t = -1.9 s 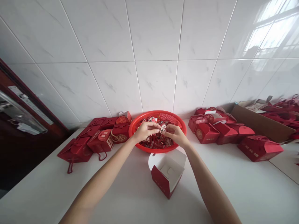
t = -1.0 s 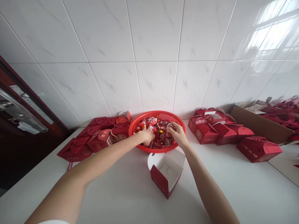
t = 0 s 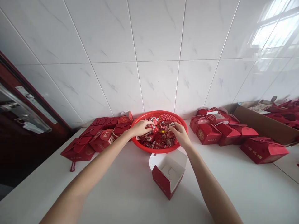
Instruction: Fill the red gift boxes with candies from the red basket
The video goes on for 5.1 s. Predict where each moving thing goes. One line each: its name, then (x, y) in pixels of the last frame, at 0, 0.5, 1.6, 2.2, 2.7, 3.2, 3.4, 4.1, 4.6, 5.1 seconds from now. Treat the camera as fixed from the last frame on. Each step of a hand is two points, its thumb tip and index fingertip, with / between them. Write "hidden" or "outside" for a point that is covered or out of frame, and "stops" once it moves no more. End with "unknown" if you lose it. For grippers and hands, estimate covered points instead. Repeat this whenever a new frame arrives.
handful of red wrapped candies: (171, 127) (171, 127) (172, 126) (173, 127) (176, 125) stops
left hand: (151, 129)/(155, 126) (157, 148)/(161, 146) (159, 138)/(160, 139) (158, 129)/(161, 126) (161, 121)/(164, 119) (151, 132)/(149, 133) (153, 127)/(152, 128) (147, 119)/(147, 121) (145, 130)/(148, 125) (143, 129)/(145, 128)
right hand: (168, 126)/(171, 129) (169, 126)/(172, 130) (170, 126)/(172, 129) (169, 125)/(171, 127) (173, 122)/(173, 123) (175, 121)/(173, 119) (174, 121)/(174, 120) (174, 121)/(174, 122) stops

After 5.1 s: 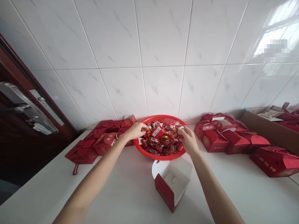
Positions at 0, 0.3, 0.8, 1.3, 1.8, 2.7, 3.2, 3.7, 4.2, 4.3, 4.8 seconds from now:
left hand: (147, 133)/(149, 133) (146, 146)/(143, 143) (149, 137)/(153, 130) (142, 130)/(148, 128) (140, 133)/(147, 132) (162, 128)/(162, 126) (165, 139)/(169, 136) (163, 136)/(170, 137) (168, 152)/(170, 155) (164, 147)/(165, 150) (152, 138)/(157, 143)
right hand: (177, 127)/(178, 130) (177, 127)/(178, 129) (177, 127)/(179, 131) (177, 128)/(180, 131) (178, 128)/(180, 132) (175, 128)/(175, 128) (182, 125)/(182, 126) stops

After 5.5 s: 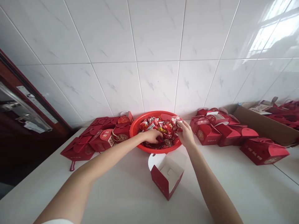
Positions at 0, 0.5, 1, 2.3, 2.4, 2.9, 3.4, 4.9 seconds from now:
red cardboard gift box: (167, 175) (167, 175) (167, 175) (167, 175) (167, 175) (167, 175) (167, 178) (177, 187)
handful of red wrapped candies: (177, 123) (175, 123) (174, 139) (166, 178) (166, 178) (166, 180) (166, 180) hidden
left hand: (157, 143)/(161, 141) (160, 137)/(162, 130) (165, 158)/(168, 156) (154, 177)/(162, 162) (154, 177)/(162, 162) (153, 177)/(161, 161) (154, 178)/(159, 163) (178, 201)/(179, 181)
right hand: (177, 121)/(177, 122) (175, 121)/(175, 122) (175, 137)/(176, 139) (169, 159)/(177, 166) (168, 159)/(174, 166) (170, 153)/(166, 154) (182, 167)/(180, 152) (185, 183)/(184, 169)

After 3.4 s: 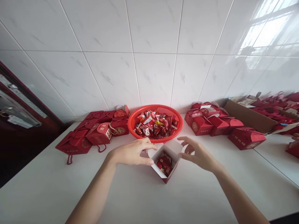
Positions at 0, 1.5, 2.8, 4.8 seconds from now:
red cardboard gift box: (165, 164) (174, 171) (228, 139) (231, 137)
left hand: (154, 164)/(158, 151) (176, 181)/(176, 165) (145, 153)/(149, 148) unknown
right hand: (179, 153)/(177, 141) (181, 166)/(180, 155) (224, 137)/(232, 132) (180, 150)/(178, 147)

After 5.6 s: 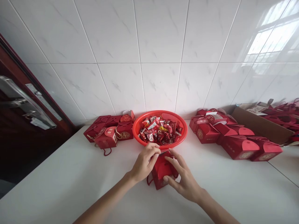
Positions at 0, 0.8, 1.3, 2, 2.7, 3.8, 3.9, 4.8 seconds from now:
red gift box with cord handles: (164, 170) (163, 166) (163, 167) (165, 167) (159, 173) (157, 175) stops
left hand: (157, 153)/(160, 154) (165, 169)/(164, 149) (164, 173)/(166, 153) (170, 175)/(166, 154) (147, 171)/(154, 159) (155, 161)/(160, 153) (154, 147)/(157, 143) (158, 126)/(156, 127)
right hand: (165, 177)/(164, 160) (169, 183)/(172, 189) (162, 185)/(158, 166) (163, 185)/(162, 161) (173, 164)/(170, 162) (163, 152)/(161, 151) (165, 139)/(163, 143) (168, 121)/(167, 122)

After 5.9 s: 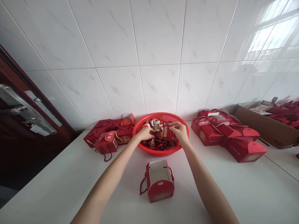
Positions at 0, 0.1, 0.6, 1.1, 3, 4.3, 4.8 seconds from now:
handful of red wrapped candies: (167, 131) (167, 131) (161, 128) (163, 130) (165, 132) stops
left hand: (154, 138)/(156, 133) (154, 137)/(156, 133) (160, 130)/(161, 124) (163, 134)/(164, 127) (149, 131)/(153, 128) (164, 132)/(165, 127) (166, 132)/(164, 125)
right hand: (170, 127)/(171, 127) (170, 127)/(170, 126) (163, 127)/(164, 126) (162, 133)/(163, 129) (167, 136)/(164, 129) (168, 131)/(165, 127) (166, 126)/(166, 126)

